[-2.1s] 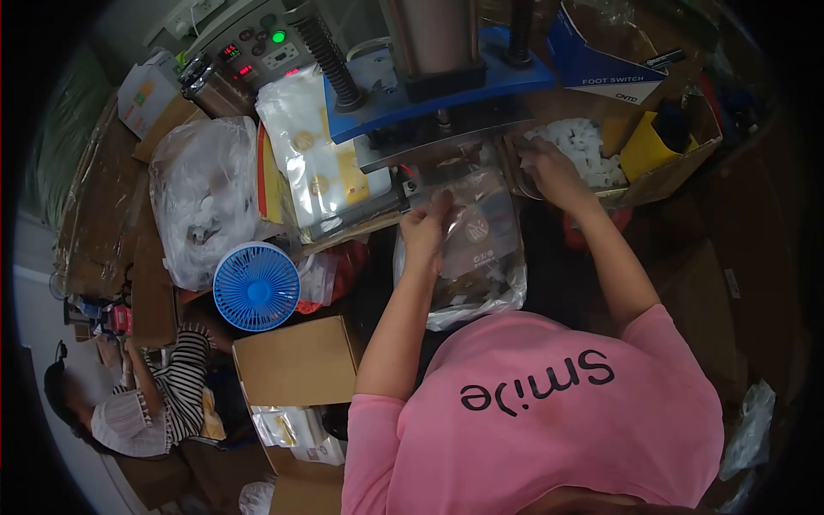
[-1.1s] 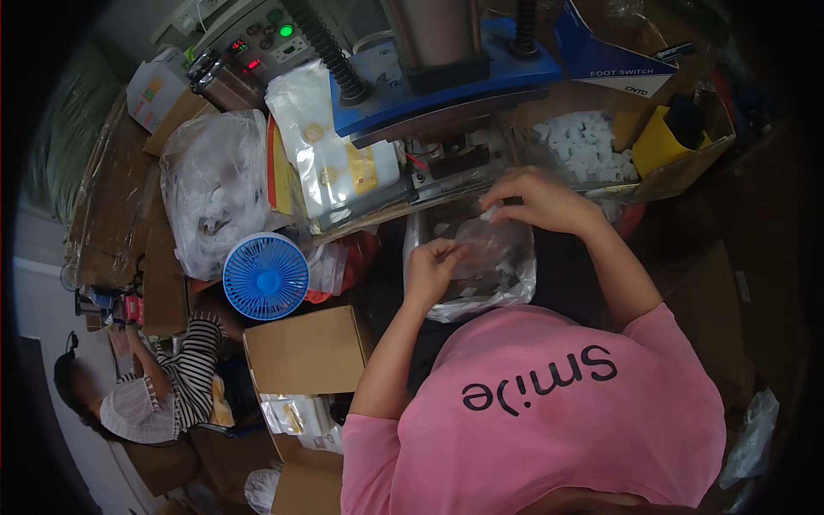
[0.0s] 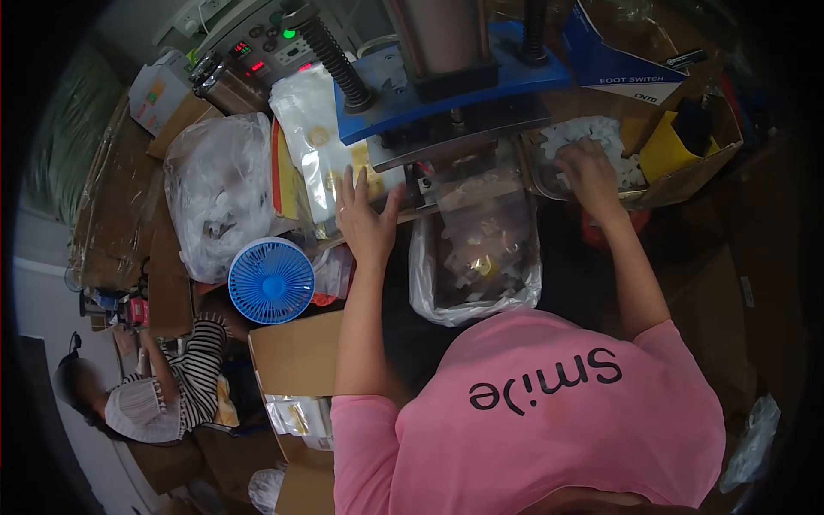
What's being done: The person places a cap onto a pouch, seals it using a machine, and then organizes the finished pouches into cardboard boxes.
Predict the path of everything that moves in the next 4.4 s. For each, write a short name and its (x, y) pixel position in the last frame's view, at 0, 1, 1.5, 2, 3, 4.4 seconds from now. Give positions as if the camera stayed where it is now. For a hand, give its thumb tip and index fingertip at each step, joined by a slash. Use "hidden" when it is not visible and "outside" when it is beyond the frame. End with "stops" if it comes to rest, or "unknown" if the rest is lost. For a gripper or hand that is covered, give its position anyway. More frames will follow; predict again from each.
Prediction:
clear printed pouch: (345, 167) (485, 237) (481, 221) (481, 221) hidden hidden
clear printed pouch: hidden (344, 170) (344, 170) (435, 215) (476, 204) hidden
clear printed pouch: hidden hidden hidden (342, 168) (341, 175) (479, 209)
white plastic spout cap: (563, 174) (473, 177) hidden hidden hidden hidden
white plastic spout cap: hidden hidden (552, 186) (512, 181) hidden hidden
left hand: (396, 188)/(364, 171) (467, 226)/(470, 232) (410, 181)/(390, 169) (413, 247)/(412, 244) (398, 182)/(372, 168) (406, 180)/(382, 168)
right hand: (564, 162)/(566, 156) (510, 183)/(506, 162) (555, 191)/(553, 178) (519, 190)/(512, 173) (548, 153)/(541, 136) (560, 173)/(558, 154)

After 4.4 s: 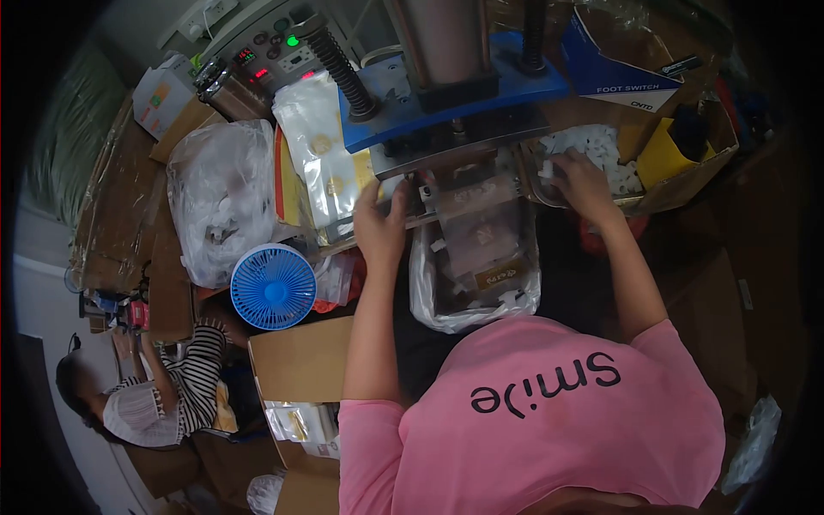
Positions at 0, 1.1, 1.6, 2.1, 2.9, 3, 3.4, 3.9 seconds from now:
clear printed pouch: (345, 178) (476, 252) (489, 223) (481, 208) hidden hidden hidden hidden
clear printed pouch: hidden (349, 176) (349, 176) (367, 196) (482, 226) (487, 225) (479, 210) hidden
clear printed pouch: hidden hidden hidden hidden (348, 176) (348, 176) (348, 178) (448, 225)
white plastic spout cap: (547, 169) (495, 227) (468, 164) hidden hidden hidden hidden hidden
white plastic spout cap: hidden hidden hidden (559, 170) (460, 168) (459, 162) hidden hidden
white plastic spout cap: hidden hidden hidden hidden hidden hidden (552, 157) (489, 201)
left hand: (407, 188)/(385, 176) (458, 269)/(455, 264) (463, 204)/(468, 215) (386, 233)/(377, 218) (458, 211)/(462, 223) (458, 197)/(465, 209) (395, 202)/(362, 179) (445, 250)/(442, 251)
right hand: (558, 180)/(556, 162) (506, 232)/(495, 216) (568, 177)/(572, 165) (560, 175)/(558, 163) (544, 156)/(547, 134) (563, 152)/(564, 134) (555, 164)/(552, 147) (493, 209)/(493, 195)

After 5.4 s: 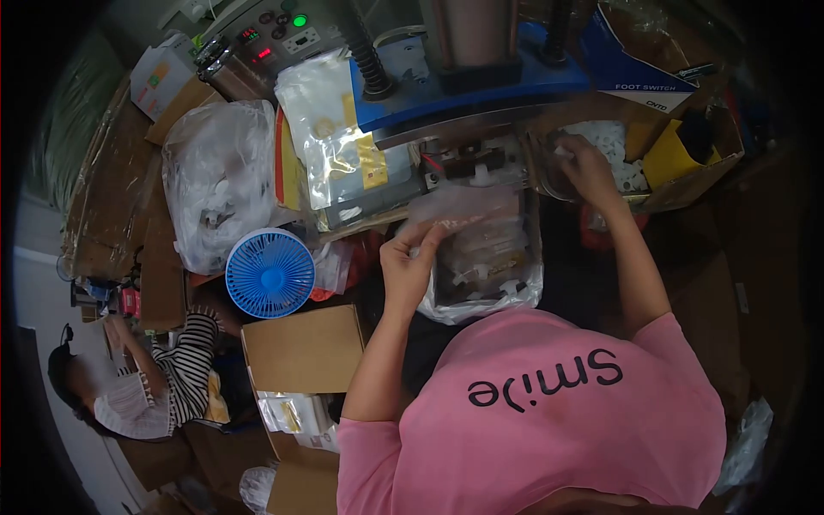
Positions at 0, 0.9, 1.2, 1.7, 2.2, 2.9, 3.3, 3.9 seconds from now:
clear printed pouch: (461, 209) (487, 234) (485, 231) (500, 214) (488, 201) hidden hidden hidden
clear printed pouch: (353, 157) (353, 157) (353, 157) (353, 157) (360, 176) (486, 233) (491, 217) (489, 210)
white plastic spout cap: (563, 153) (508, 209) (511, 202) (478, 149) hidden hidden hidden hidden
white plastic spout cap: hidden hidden hidden hidden (569, 154) (484, 185) hidden hidden
left hand: (436, 228)/(437, 221) (480, 239)/(481, 239) (470, 242)/(467, 241) (476, 186)/(480, 200) (393, 210)/(376, 188) (473, 232)/(474, 236) (464, 180)/(473, 194) (365, 144)/(344, 135)
right hand: (563, 161)/(561, 143) (510, 219)/(503, 204) (513, 205)/(508, 195) (574, 151)/(579, 141) (569, 159)/(569, 146) (504, 198)/(499, 180) (537, 249)/(535, 242) (486, 291)/(485, 275)

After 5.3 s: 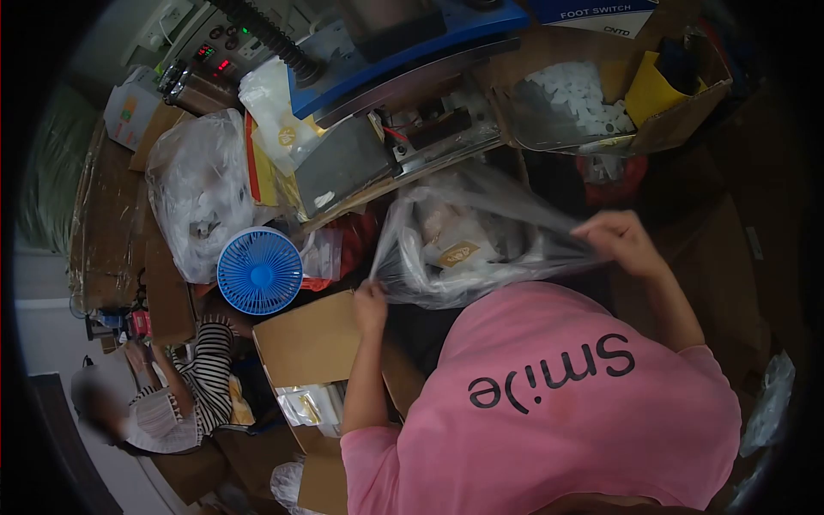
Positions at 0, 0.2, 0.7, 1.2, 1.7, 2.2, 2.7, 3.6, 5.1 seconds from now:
clear plastic bag: (466, 238) (467, 235) (483, 227) (508, 228) (504, 218) (503, 217) (497, 216) (488, 220) (497, 215)
left hand: (376, 279)/(378, 288) (329, 293)/(342, 298) (340, 291)/(332, 284) (342, 261)/(361, 242) (492, 258)/(491, 240) (498, 242)/(491, 258) (469, 233)/(476, 236) (466, 236)/(458, 239) (471, 229)/(470, 228)
right hand: (588, 237)/(577, 235) (623, 194)/(616, 190) (617, 209)/(614, 208) (614, 221)/(606, 220) (488, 264)/(476, 255) (490, 240)/(489, 236) (473, 259)/(474, 254) (464, 232)/(464, 227) (474, 223)/(470, 221)

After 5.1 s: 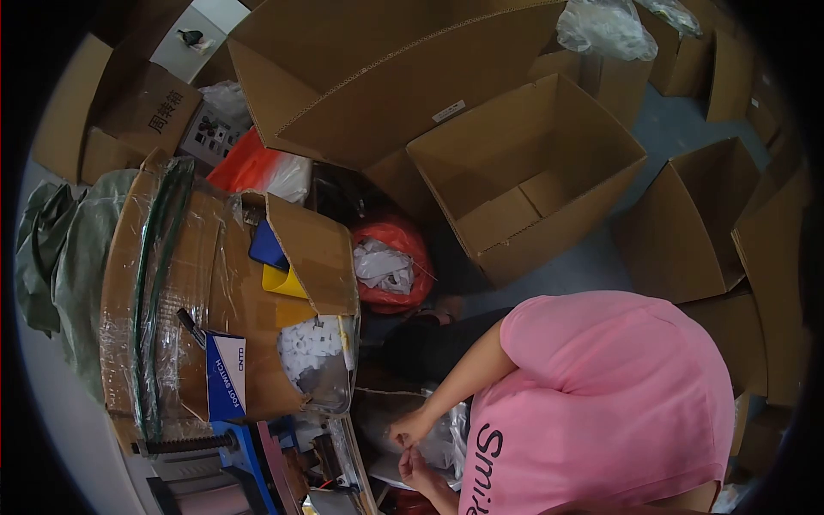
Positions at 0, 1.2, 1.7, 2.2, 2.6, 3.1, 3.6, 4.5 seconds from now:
large cardboard box: (780, 283) (780, 283) (780, 283) hidden hidden (796, 289) (779, 200) (726, 87)
left hand: (411, 449)/(410, 449) (420, 444)/(418, 449) (436, 434)/(438, 446) (431, 433)/(434, 437) (432, 432)/(439, 436) (430, 433)/(441, 438) stops
right hand: (407, 447)/(406, 447) (421, 445)/(420, 444) (485, 200)/(478, 200) (753, 209)/(760, 201) (757, 189)/(761, 185) outside unknown

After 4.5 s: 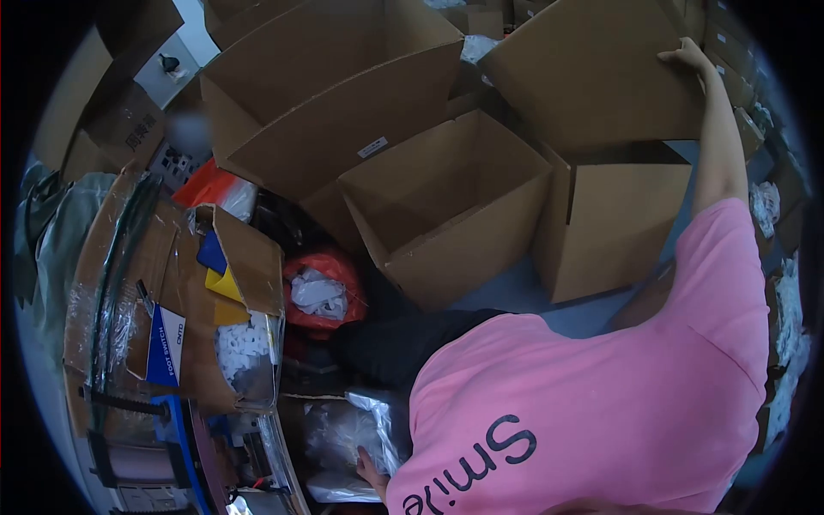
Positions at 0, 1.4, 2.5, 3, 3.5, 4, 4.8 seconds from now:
clear plastic bag: (342, 438) (343, 437) (330, 446) (339, 446) (362, 434) (301, 428) (578, 114)
large cardboard box: (595, 75) (549, 97) hidden hidden hidden hidden hidden
left hand: (357, 446)/(367, 448) (357, 448)/(368, 450) (357, 450)/(370, 461) (307, 467)/(311, 466) (332, 455)/(337, 450) (268, 500)/(264, 485) (353, 500)/(351, 498)
right hand: (658, 44)/(661, 44) (570, 21)/(571, 5) (374, 433)/(345, 440) (384, 436)/(383, 440) (397, 425)/(397, 429) (361, 325)/(342, 333) (511, 44)/(518, 35)

